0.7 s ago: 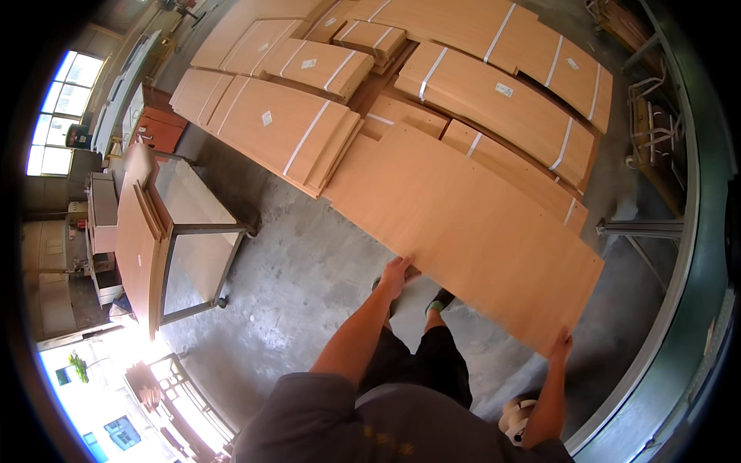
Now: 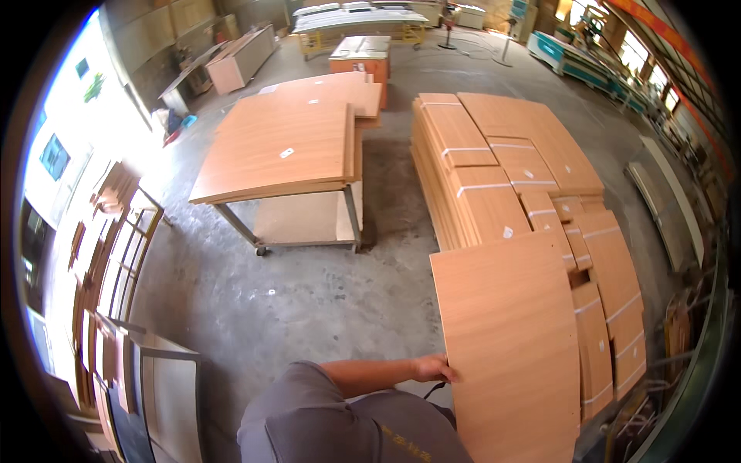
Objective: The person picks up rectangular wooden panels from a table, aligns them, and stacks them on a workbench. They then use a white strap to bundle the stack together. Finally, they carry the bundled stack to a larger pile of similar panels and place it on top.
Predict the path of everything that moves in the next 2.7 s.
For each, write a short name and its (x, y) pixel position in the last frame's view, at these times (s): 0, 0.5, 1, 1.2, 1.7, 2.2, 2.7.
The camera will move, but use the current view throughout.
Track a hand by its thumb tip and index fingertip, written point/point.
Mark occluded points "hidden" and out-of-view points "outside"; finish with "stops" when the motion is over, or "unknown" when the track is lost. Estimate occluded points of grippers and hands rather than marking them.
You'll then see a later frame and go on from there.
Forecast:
large rectangular wooden panel: (509, 353) (364, 216) (291, 185) (296, 183) (295, 178) (295, 178) hidden
left hand: (456, 379)/(470, 368) (309, 264)/(317, 250) (238, 201)/(243, 200) (234, 208)/(241, 212) (183, 340)/(186, 341) (162, 280)/(164, 281) (173, 183)/(176, 184)
right hand: outside (531, 284)/(519, 283) (395, 161)/(403, 166) (354, 153)/(365, 146) (279, 156)/(296, 151) (256, 157)/(266, 149) (229, 175)/(237, 166)

